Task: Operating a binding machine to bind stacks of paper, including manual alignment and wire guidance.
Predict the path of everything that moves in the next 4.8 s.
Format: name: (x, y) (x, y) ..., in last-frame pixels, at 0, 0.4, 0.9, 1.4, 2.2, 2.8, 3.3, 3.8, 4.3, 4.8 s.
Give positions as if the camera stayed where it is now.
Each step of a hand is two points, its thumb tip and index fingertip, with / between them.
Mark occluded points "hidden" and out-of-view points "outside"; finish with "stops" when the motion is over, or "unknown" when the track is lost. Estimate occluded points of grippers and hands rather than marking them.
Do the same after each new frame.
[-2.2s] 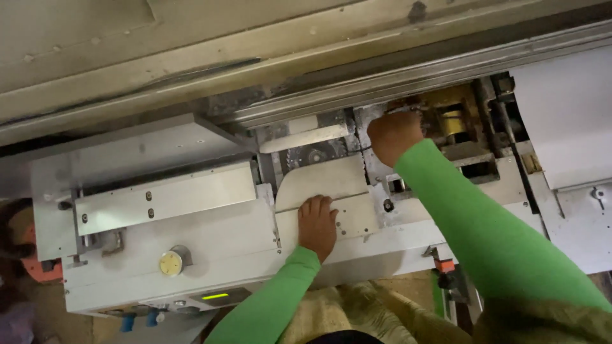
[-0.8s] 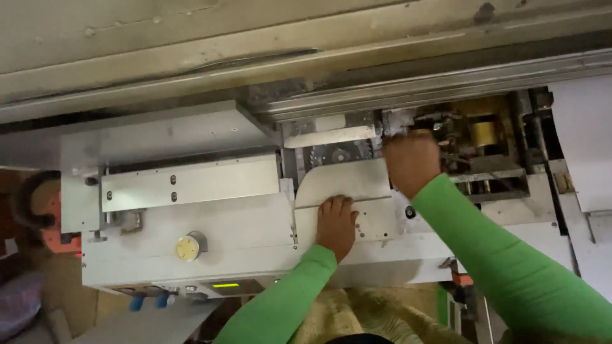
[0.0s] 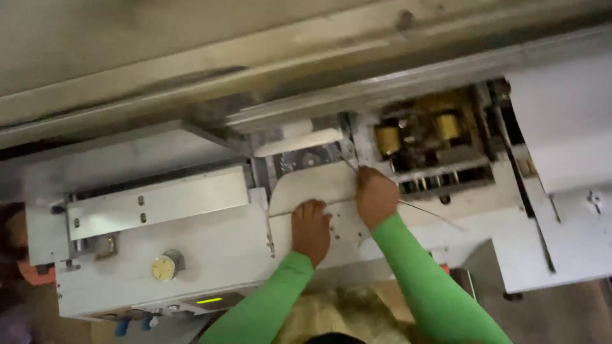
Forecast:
thin flexible wire: (405, 204) (404, 204) (411, 210) (380, 180) (361, 162) (383, 230) (383, 224) (359, 166) (352, 174) (360, 171)
right hand: (360, 181)/(360, 180) (361, 182)/(359, 180) (371, 175)/(369, 178) (391, 204)/(387, 195) (377, 172)/(374, 170) (367, 162)/(365, 162) (357, 147)/(356, 148) (366, 178)/(368, 175) (353, 175)/(360, 158) (368, 187)/(367, 181)

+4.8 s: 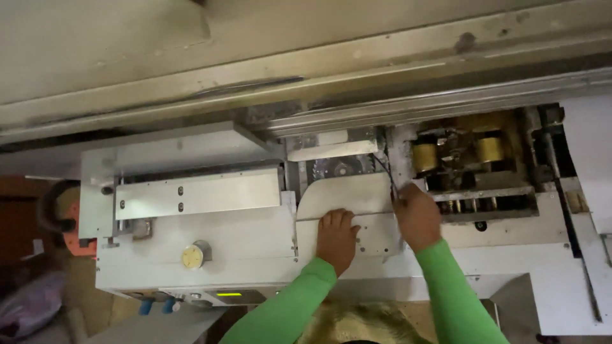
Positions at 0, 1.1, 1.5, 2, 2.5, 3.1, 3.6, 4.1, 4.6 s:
thin flexible wire: (392, 186) (392, 236) (370, 247) (321, 265) (328, 252) (321, 236) (300, 227) (301, 217) (294, 222)
sliding metal blade guard plate: (345, 211) (333, 202) (333, 202) (333, 202) (332, 203) (334, 200) (339, 216) (337, 212) (339, 208)
left hand: (358, 225)/(351, 216) (299, 296)/(298, 273) (254, 321)/(253, 303) (319, 260)/(321, 239) (332, 228)/(337, 213) (344, 212)/(336, 197) (349, 227)/(346, 213) (350, 229)/(348, 224) (352, 228)/(348, 225)
right hand: (399, 204)/(398, 197) (420, 294)/(421, 283) (400, 294)/(400, 278) (351, 304)/(349, 290) (361, 280)/(355, 267) (357, 250)/(355, 247) (329, 221)/(322, 233) (311, 216)/(311, 212) (310, 221)/(319, 231)

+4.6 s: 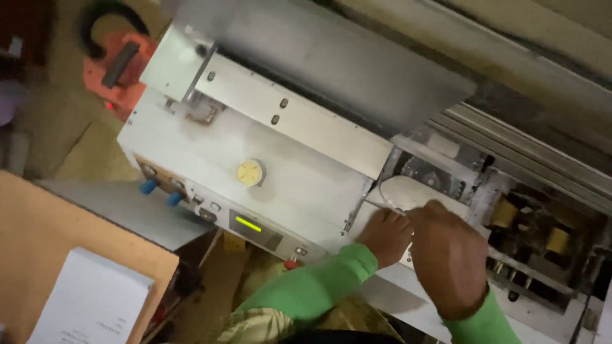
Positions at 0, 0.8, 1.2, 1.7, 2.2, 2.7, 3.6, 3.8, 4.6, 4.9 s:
thin flexible wire: (394, 207) (399, 209) (393, 214) (409, 188) (400, 210) (401, 201) (413, 210) (425, 232) (411, 200) (448, 208)
left hand: (408, 236)/(404, 231) (413, 237)/(411, 222) (410, 237)/(405, 228) (409, 237)/(404, 231) (412, 237)/(409, 225) stops
right hand: (415, 217)/(421, 231) (437, 214)/(422, 222) (423, 214)/(419, 227) (421, 204)/(423, 215) (431, 211)/(425, 219) (430, 224)/(417, 227) (439, 225)/(433, 220) (451, 263)/(447, 256) (430, 217)/(422, 214) (453, 227)/(447, 222)

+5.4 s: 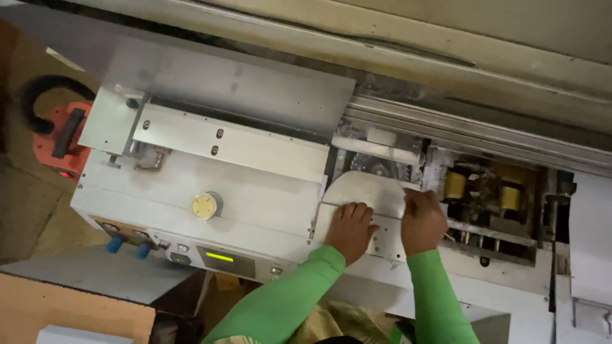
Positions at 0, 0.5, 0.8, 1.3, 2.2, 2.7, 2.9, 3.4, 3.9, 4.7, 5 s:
thin flexible wire: (401, 186) (397, 174) (395, 192) (379, 195) (388, 169) (370, 187) (368, 194) (370, 204) (385, 207) (406, 210) (414, 229)
right hand: (406, 200)/(403, 192) (400, 189)/(394, 187) (404, 203)/(401, 197) (403, 208)/(399, 203) (397, 195)/(396, 195) (397, 201)/(393, 199) (400, 208)/(393, 206) (409, 226)/(403, 224) (422, 237)/(420, 229) (427, 244)/(416, 233) (439, 269)/(438, 257)

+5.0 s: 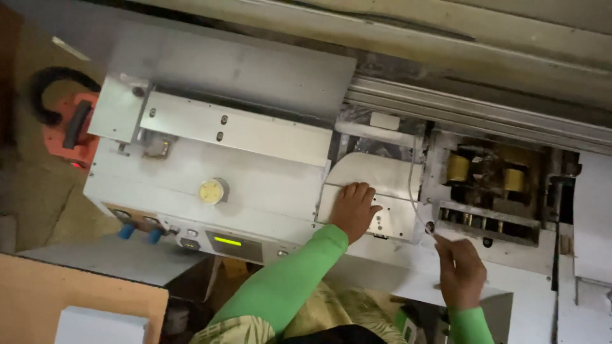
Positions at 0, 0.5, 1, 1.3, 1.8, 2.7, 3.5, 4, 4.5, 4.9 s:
thin flexible wire: (415, 208) (411, 237) (375, 264) (376, 272) (388, 284) (366, 292) (363, 296) (360, 298) (359, 304) (298, 313)
left hand: (380, 209)/(371, 194) (317, 283)/(314, 257) (247, 272)/(241, 251) (234, 284)/(234, 263) (247, 286)/(249, 268) (252, 290)/(254, 273) (257, 294)/(259, 275) (257, 297)/(259, 277) (262, 300)/(263, 282) (285, 308)/(287, 282)
right hand: (439, 246)/(438, 235) (437, 279)/(436, 267) (410, 296)/(404, 285) (408, 301)/(401, 290) (418, 309)/(413, 305) (407, 320)/(404, 317) (404, 322)/(399, 318) (403, 322)/(398, 320) (402, 329)/(397, 322) (370, 336)/(360, 337)

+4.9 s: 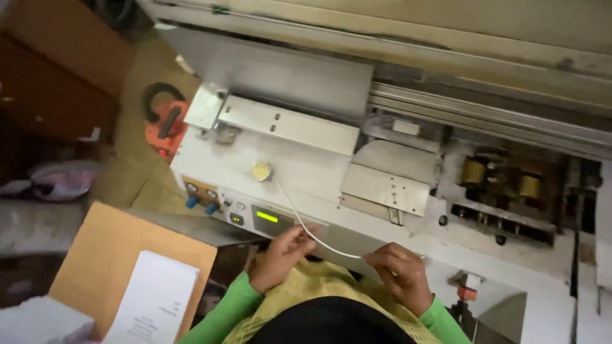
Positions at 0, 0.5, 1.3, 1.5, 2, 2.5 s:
thin flexible wire: (320, 243) (223, 263) outside outside (139, 275) (118, 249)
left hand: (311, 242)/(314, 228) (223, 260)/(243, 251) outside (116, 340)/(132, 326) (148, 273)/(164, 265) (129, 247)/(146, 241)
right hand: (374, 259)/(366, 259) (292, 257)/(289, 249) (339, 141)/(334, 130) (337, 136)/(331, 127) (312, 126)/(307, 122) (296, 121)/(290, 118)

